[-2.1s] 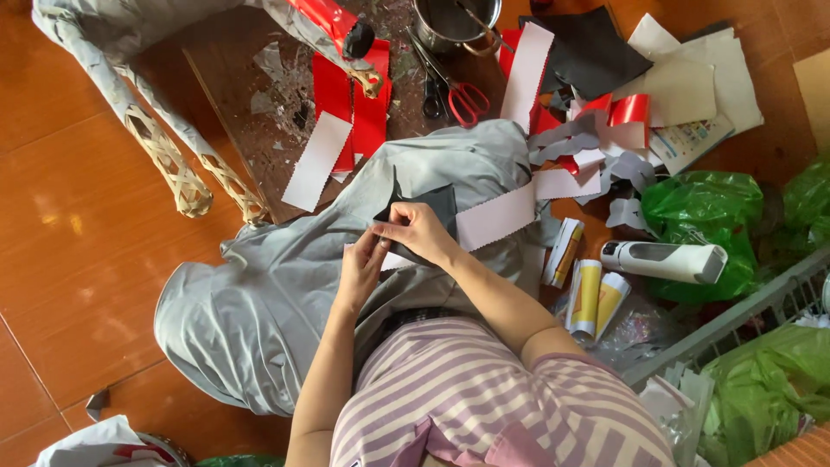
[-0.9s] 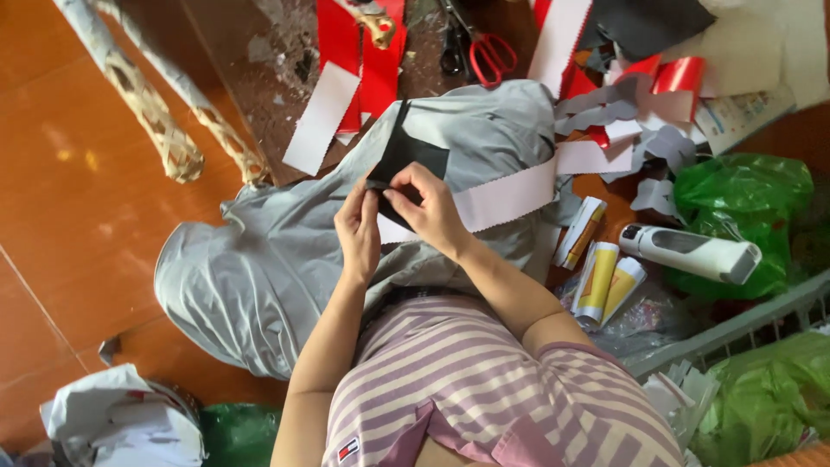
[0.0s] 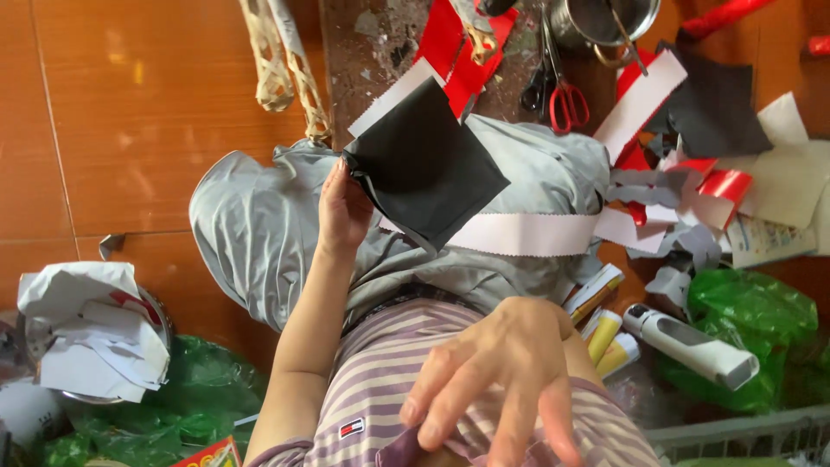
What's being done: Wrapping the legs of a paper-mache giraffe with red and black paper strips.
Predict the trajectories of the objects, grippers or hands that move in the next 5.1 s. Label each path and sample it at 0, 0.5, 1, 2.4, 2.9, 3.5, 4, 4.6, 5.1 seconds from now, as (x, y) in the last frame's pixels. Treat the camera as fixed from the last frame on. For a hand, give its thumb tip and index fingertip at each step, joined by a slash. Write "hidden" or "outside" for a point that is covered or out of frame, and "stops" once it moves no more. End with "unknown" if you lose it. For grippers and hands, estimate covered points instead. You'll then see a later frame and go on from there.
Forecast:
black paper piece: (425, 163) (390, 153) (404, 182) (372, 244) (331, 220) (325, 214) (333, 195) (355, 182) (376, 153)
left hand: (341, 162)/(358, 152) (336, 173)/(351, 171) (380, 189)/(379, 166) (300, 203)/(300, 198) (260, 213)/(259, 207) (247, 217)/(225, 192) (292, 205)/(268, 185) (285, 203)/(263, 182) (197, 261)/(189, 243)
right hand: (582, 460)/outside (363, 218)/(370, 193) (385, 202)/(390, 187) (362, 203)/(346, 174) (373, 152)/(362, 164) (373, 160)/(369, 156) (378, 149)/(382, 162) (390, 144)/(406, 157) (411, 125)/(408, 133)

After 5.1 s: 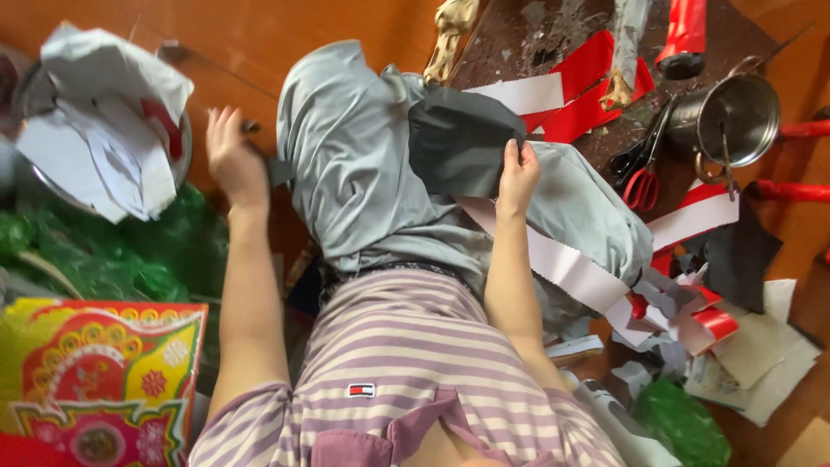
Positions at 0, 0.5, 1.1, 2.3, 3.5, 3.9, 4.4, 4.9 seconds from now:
black paper piece: (463, 143) (537, 97) (479, 123) (456, 50) (478, 106) (461, 92) (451, 85) (444, 87)
black paper sheet with ragged edge: (275, 171) (250, 200) stops
paper-mache giraffe: (622, 26) (622, 26) (622, 26) (622, 26) (590, 15) (592, 24) outside outside
left hand: (235, 133)/(238, 111) (376, 126)/(380, 93) (441, 109)/(452, 103) (460, 73)/(450, 49) (481, 83)/(476, 59) (478, 64)/(476, 63) (470, 55)/(476, 54) (470, 49)/(476, 54)
right hand: (512, 140)/(504, 144) (487, 149)/(492, 148) (521, 123)/(502, 119) (495, 45)/(502, 54) (471, 144)/(474, 127) (473, 93)/(482, 77) (467, 70)/(473, 60) (463, 69)/(470, 55)

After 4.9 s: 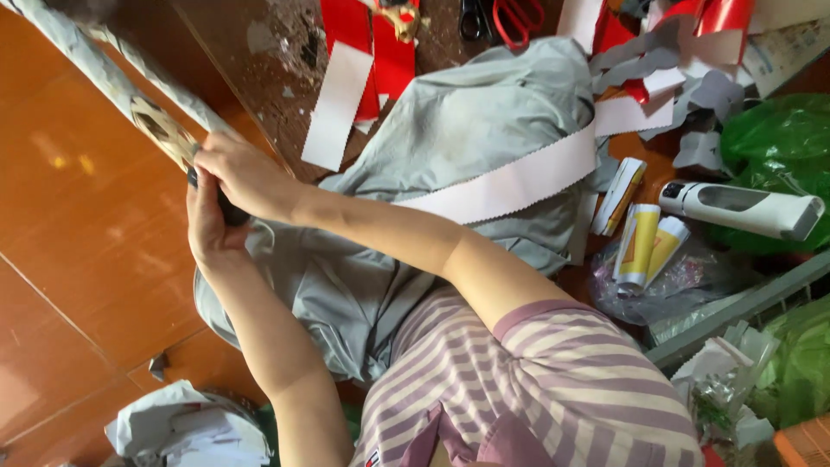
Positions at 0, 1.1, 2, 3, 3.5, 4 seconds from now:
black paper piece: (223, 197) (216, 195) (197, 152) (208, 227) (181, 250) (197, 243)
long red paper strip with white back: (506, 188) (492, 184) outside (263, 127) (255, 158) (248, 144)
paper-mache giraffe: (130, 71) outside outside outside outside outside
left hand: (194, 164)/(215, 147) (211, 165)/(210, 151) (212, 152)/(212, 133) (190, 185)/(194, 163) (202, 205)/(209, 196) (211, 201)/(229, 195)
right hand: (211, 176)/(200, 166) (418, 202)/(413, 192) outside (246, 187)/(195, 185) (265, 190)/(250, 185) (249, 149)/(253, 145)

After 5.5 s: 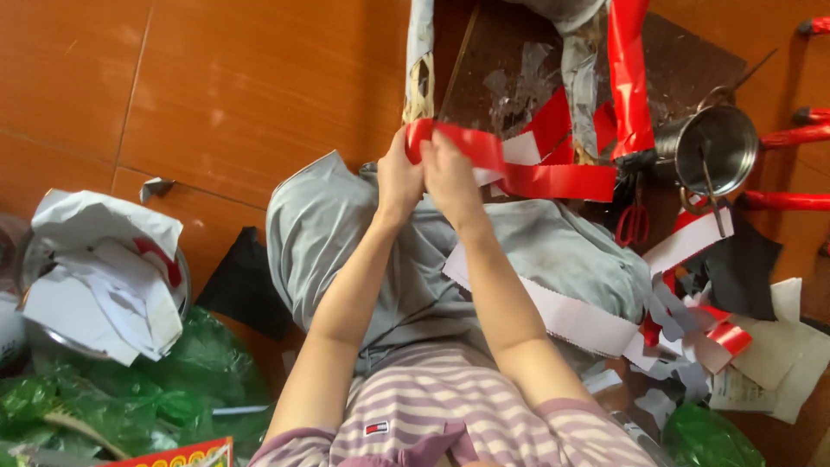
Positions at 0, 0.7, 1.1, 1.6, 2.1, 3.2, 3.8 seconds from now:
long red paper strip with white back: (493, 158) (444, 149) (446, 122) (460, 126) (473, 119) (383, 48) (431, 106)
paper-mache giraffe: (545, 19) (545, 56) (559, 63) (551, 67) (546, 50) outside outside
left hand: (435, 149)/(415, 123) (394, 139)/(335, 98) (501, 122)/(524, 76) (437, 145)/(418, 121) (430, 146)/(414, 125) outside (437, 123)/(404, 87)
right hand: (436, 139)/(440, 128) (424, 127)/(416, 123) (427, 156)/(423, 148) (447, 134)/(445, 148) (431, 121)/(431, 115) (407, 125)/(424, 97) (447, 113)/(441, 115)

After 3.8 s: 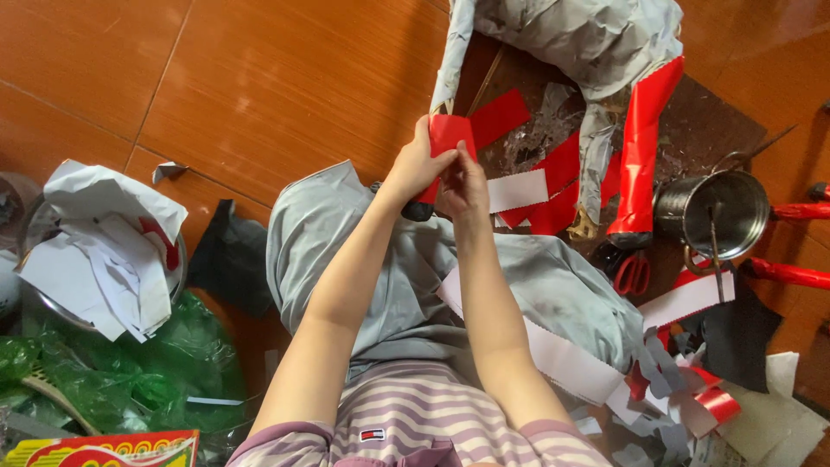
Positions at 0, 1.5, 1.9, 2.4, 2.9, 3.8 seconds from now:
long red paper strip with white back: (451, 135) (445, 79) (463, 93) (465, 109) (442, 117) (452, 72)
paper-mache giraffe: (564, 39) (547, 16) (552, 13) (553, 11) (570, 5) outside
left hand: (455, 151)/(429, 113) (487, 101)/(506, 46) (463, 116)/(441, 79) (461, 127)/(428, 83) (479, 146)/(441, 68) (460, 82)/(442, 64)
right hand: (465, 144)/(459, 145) (467, 108)/(484, 91) (484, 109)/(477, 102) (467, 102)/(458, 94) (463, 65)/(435, 78) (475, 74)/(463, 83)

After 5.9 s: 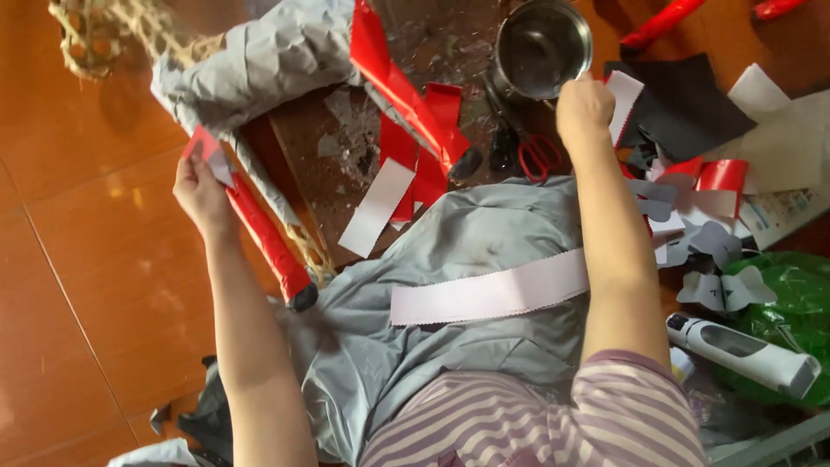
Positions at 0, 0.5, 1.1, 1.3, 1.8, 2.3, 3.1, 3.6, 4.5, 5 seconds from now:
black paper piece: (303, 298) (303, 298) (303, 298) (303, 298) (303, 298) (303, 298) (303, 298) (303, 298) (279, 268) (281, 254)
long red paper strip with white back: (249, 214) (253, 218) (271, 226) (271, 227) (270, 230) (271, 229) (272, 226) (291, 244) (258, 191) (246, 179)
paper-mache giraffe: (279, 65) (265, 70) (266, 69) (260, 70) (264, 74) (274, 80) (268, 85) (270, 73) (234, 51) (244, 86)
thin glue brush: (580, 71) (512, 76) (275, 172) (283, 166) (525, 13) (546, 78) stops
left hand: (197, 152)/(209, 143) (207, 163)/(204, 151) (222, 176)/(200, 150) (227, 184)/(196, 148) (226, 185)/(201, 153) (205, 160)/(195, 143) (243, 185)/(216, 177) (237, 181)/(224, 173) (265, 228)/(253, 212) (289, 248)/(286, 237)
right hand: (578, 93)/(575, 91) (530, 118)/(515, 113) (306, 197)/(288, 183) (309, 192)/(291, 182) (530, 92)/(527, 72) (333, 189)/(334, 181) (254, 168)/(256, 169) (210, 177)/(230, 174) (202, 102)/(196, 125) (271, 201)/(267, 208)

